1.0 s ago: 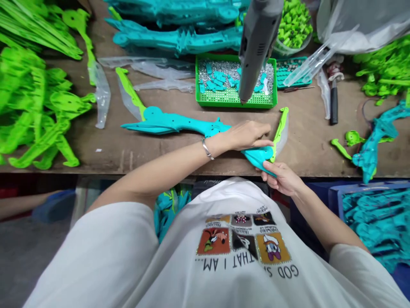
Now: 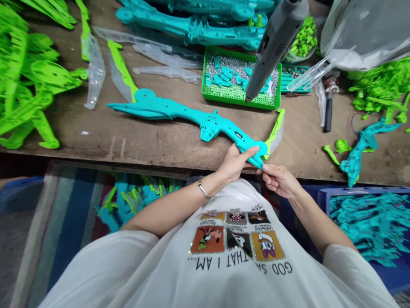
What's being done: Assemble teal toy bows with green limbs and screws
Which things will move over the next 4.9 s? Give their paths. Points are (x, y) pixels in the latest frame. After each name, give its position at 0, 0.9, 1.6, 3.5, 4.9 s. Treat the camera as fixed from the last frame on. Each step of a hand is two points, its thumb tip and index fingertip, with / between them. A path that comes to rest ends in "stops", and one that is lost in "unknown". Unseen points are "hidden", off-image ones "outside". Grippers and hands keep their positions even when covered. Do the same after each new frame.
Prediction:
teal toy bow with green limbs: (210, 125) (207, 121) (207, 121) (208, 119) (223, 130)
grey electric screwdriver: (275, 46) (280, 27) (300, 52) hidden (264, 52)
left hand: (262, 147)/(254, 144) (254, 143)/(247, 144) (254, 141)/(248, 142) (257, 140)/(249, 141) (148, 120)/(147, 122)
right hand: (263, 165)/(259, 172) (249, 70)/(261, 45) (268, 60)/(271, 61) unknown

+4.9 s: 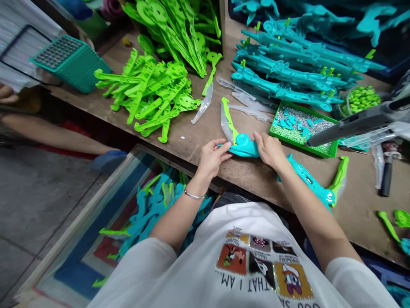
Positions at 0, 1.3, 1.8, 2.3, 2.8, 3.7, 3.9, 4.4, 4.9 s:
teal toy bow with green limbs: (282, 164) (304, 165) (309, 165) (304, 164) (303, 163) (290, 166) (290, 166) (298, 163) (299, 163)
grey electric screwdriver: (349, 127) (349, 127) (373, 105) (340, 108) (332, 110) (296, 137) (291, 142) (327, 105) (319, 108)
left hand: (232, 142)/(226, 141) (253, 154)/(251, 158) stops
right hand: (254, 136)/(255, 143) (310, 150)/(329, 148) (320, 120)/(331, 108) (304, 111)/(311, 109) (298, 112)/(304, 112) (262, 148)/(268, 139) (255, 153)/(261, 147) (300, 107)/(305, 106) (288, 109)/(291, 109)

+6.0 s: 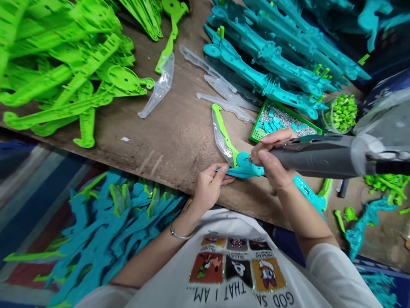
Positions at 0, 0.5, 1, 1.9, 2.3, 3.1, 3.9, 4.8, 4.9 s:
teal toy bow with green limbs: (279, 177) (279, 176) (276, 172) (268, 174) (271, 175) (271, 175) (271, 175) (267, 171) (268, 172)
grey electric screwdriver: (320, 157) (321, 153) (322, 148) (346, 150) (340, 147) outside outside outside outside
left hand: (229, 167)/(230, 169) (230, 167)/(231, 169) (227, 164)/(225, 165) (212, 169)/(204, 157) (263, 185)/(269, 174) (282, 138)/(287, 134) (292, 176)/(292, 178) (292, 181)/(296, 181) (293, 180)/(292, 180)

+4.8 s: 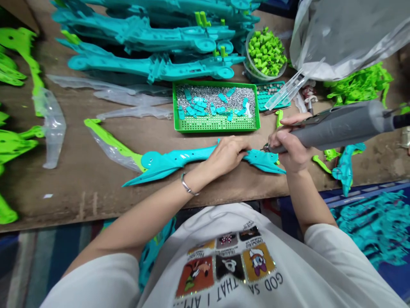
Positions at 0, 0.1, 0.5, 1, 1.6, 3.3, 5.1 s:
grey electric screwdriver: (333, 128) (336, 132) (338, 143) (309, 143) (295, 96) (272, 126) (273, 117)
left hand: (246, 153)/(252, 151) (247, 152)/(248, 151) (247, 159)/(245, 157) (244, 158)/(247, 153) (246, 167)/(254, 154) (250, 172)/(255, 159) (251, 172)/(255, 158)
right hand: (279, 132)/(282, 131) (283, 136)/(285, 130) (291, 140)/(297, 134) (270, 153)/(280, 148) (262, 96)/(265, 98) (236, 148)/(241, 136) (237, 136)/(241, 127)

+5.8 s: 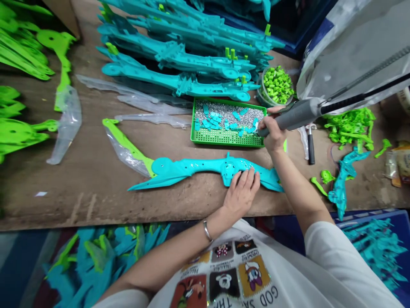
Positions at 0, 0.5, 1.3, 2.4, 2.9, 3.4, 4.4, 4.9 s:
grey electric screwdriver: (293, 116) (296, 114) hidden (298, 118) (281, 146) (263, 139) (307, 124) (282, 171)
left hand: (252, 187)/(259, 174) (252, 187)/(258, 174) (253, 188)/(258, 174) (231, 187)/(217, 161) stops

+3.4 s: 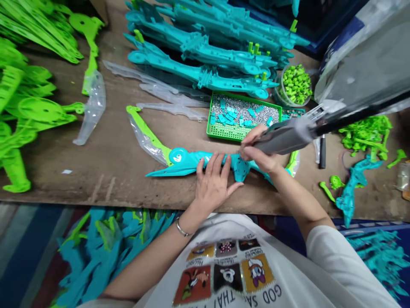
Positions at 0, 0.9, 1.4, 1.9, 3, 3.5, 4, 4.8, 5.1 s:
grey electric screwdriver: (285, 138) (329, 126) (302, 171) (293, 156) (278, 107) (260, 136) (250, 123) (247, 95) (240, 98)
left hand: (239, 180)/(230, 156) (241, 182)/(232, 156) (242, 182)/(231, 156) (242, 182)/(231, 156) (235, 184)/(245, 172) stops
right hand: (245, 149)/(249, 140) (300, 119)/(302, 121) (260, 173)/(265, 163) (255, 165)/(255, 153) (245, 109)/(250, 105) (218, 147)/(226, 136) (208, 132)/(218, 123) (211, 105)/(218, 101) (205, 108)/(215, 107)

